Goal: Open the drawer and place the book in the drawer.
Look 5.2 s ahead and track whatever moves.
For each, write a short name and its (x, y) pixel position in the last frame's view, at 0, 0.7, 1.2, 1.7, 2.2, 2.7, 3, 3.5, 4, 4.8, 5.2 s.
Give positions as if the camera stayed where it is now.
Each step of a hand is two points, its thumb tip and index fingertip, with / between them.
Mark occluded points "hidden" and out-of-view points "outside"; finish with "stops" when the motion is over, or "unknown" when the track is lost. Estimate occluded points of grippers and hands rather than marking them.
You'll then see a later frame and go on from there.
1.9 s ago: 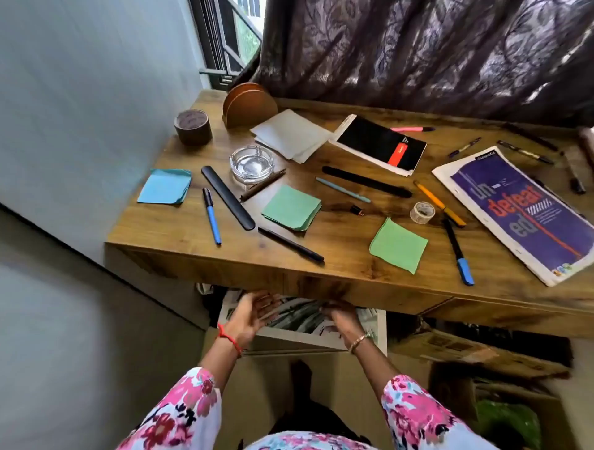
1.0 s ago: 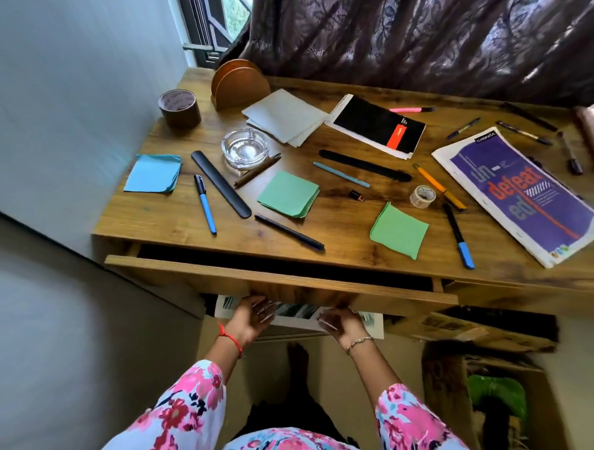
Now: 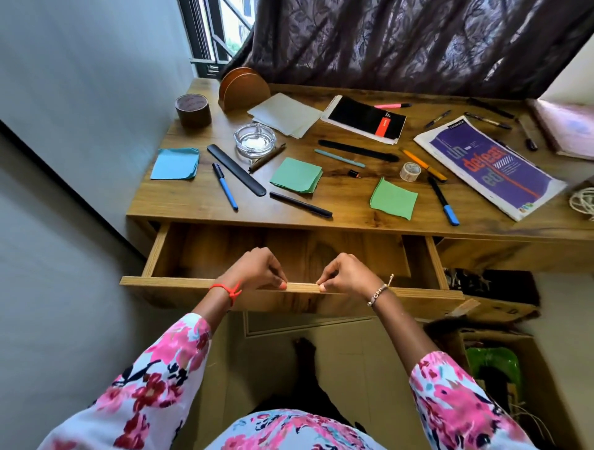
wooden desk drawer: (295, 264) (296, 291) (292, 292) (284, 301) (265, 308) (243, 309) stops
left hand: (286, 284)/(285, 280) (279, 378)/(280, 374) (278, 435)/(279, 428) outside outside (463, 431)/(448, 378) (520, 366)/(508, 328) (585, 297)/(551, 260) (571, 227)/(535, 211) (538, 143)/(521, 135) (577, 129)/(579, 126)
right hand: (317, 286)/(317, 284) (319, 383)/(319, 381) (320, 437)/(319, 432) outside outside (484, 435)/(480, 398) (570, 382)/(559, 358) outside outside outside outside

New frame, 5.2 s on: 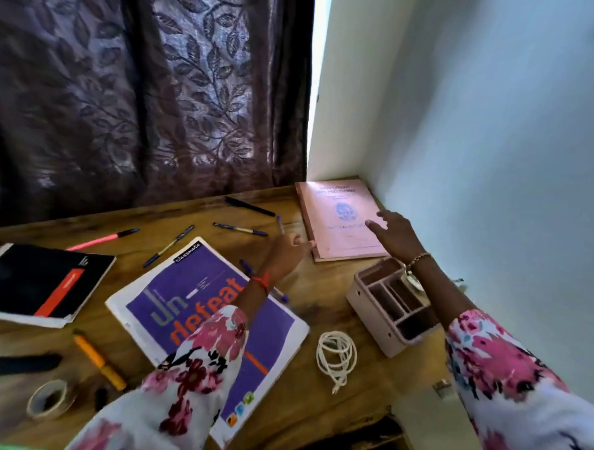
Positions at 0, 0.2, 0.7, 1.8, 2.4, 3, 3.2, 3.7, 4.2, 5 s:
pink practical record book: (344, 218) (344, 219) (344, 219) (253, 272) outside outside outside outside outside outside
left hand: (311, 242)/(307, 243) (325, 239)/(316, 244) (327, 237)/(321, 235) (168, 394)/(181, 368) unknown
right hand: (366, 222)/(377, 214) (372, 231)/(386, 229) (365, 228)/(379, 223) (306, 281)/(292, 269) outside outside outside outside outside outside

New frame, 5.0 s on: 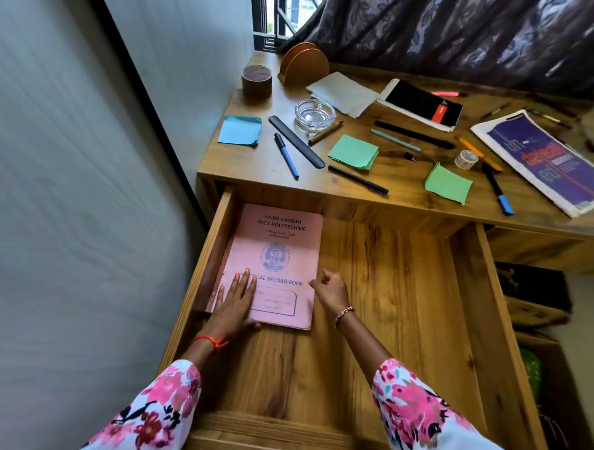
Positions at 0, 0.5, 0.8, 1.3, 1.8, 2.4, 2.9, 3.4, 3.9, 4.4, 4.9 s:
pink practical record book: (273, 264) (257, 246) stops
purple 'undefeated' notebook: (543, 161) (543, 161) (543, 161) (543, 161) (543, 161) (543, 161) (537, 165) (526, 167) (527, 163) (537, 161) (572, 193)
left hand: (260, 322)/(250, 272) (315, 306)/(302, 264) (427, 308)/(417, 276) outside outside outside/(581, 205) (569, 183)/(542, 178) (555, 178)/(551, 175) (566, 175)/(549, 169) (585, 168)/(562, 155) outside
right hand: (311, 281)/(317, 279) (385, 308)/(385, 298) (466, 323)/(462, 305) outside outside outside outside outside outside outside outside

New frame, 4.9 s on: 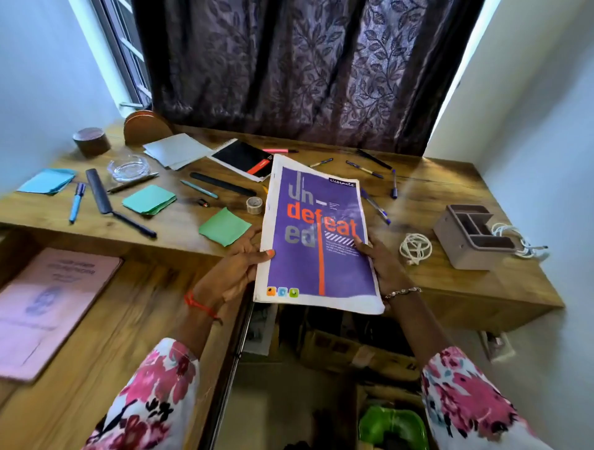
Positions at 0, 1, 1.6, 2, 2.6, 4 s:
purple 'undefeated' notebook: (317, 234) (210, 394) (91, 386) (120, 353) (159, 310) (145, 299)
left hand: (284, 252)/(278, 228) outside/(139, 390) (11, 390)/(55, 345) (45, 331)/(66, 297) (81, 338)/(104, 306) (157, 361)/(170, 318)
right hand: (351, 240)/(343, 231) (253, 402)/(260, 375) (119, 399)/(120, 388) (108, 383)/(116, 369) (133, 337)/(150, 334) (168, 375)/(203, 339)

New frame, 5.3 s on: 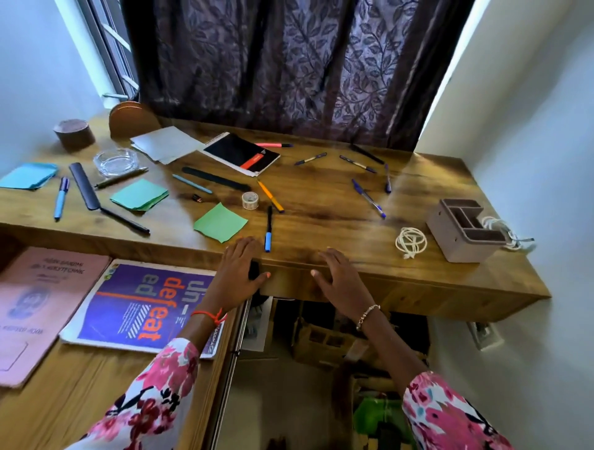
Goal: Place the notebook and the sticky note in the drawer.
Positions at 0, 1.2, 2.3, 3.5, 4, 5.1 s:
black spiral notepad with orange stripe: (239, 153) (241, 157) (237, 160) (196, 317) (160, 380) (25, 404)
left hand: (268, 272)/(258, 239) (238, 152)/(239, 165) (240, 158)/(235, 156) (111, 322)/(101, 306) (49, 432)/(44, 408) outside
right hand: (313, 271)/(318, 252) (277, 153)/(280, 152) (268, 150)/(266, 151) (215, 301)/(202, 296) (164, 403)/(154, 399) outside

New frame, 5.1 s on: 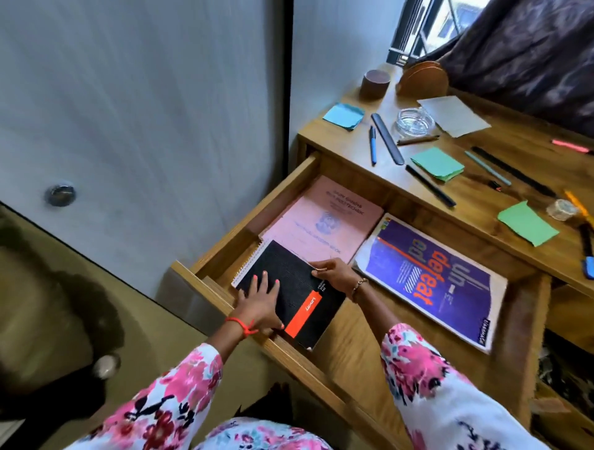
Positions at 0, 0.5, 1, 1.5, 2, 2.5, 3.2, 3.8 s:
black spiral notepad with orange stripe: (291, 292) (273, 295) (266, 292) (270, 290) stops
left hand: (283, 324)/(276, 276) (272, 318)/(262, 275) (322, 295)/(311, 252) (468, 338)/(462, 295) outside outside outside outside
right hand: (315, 274)/(313, 265) (295, 277)/(294, 274) (334, 280)/(331, 278) (477, 331)/(485, 317) outside outside outside outside

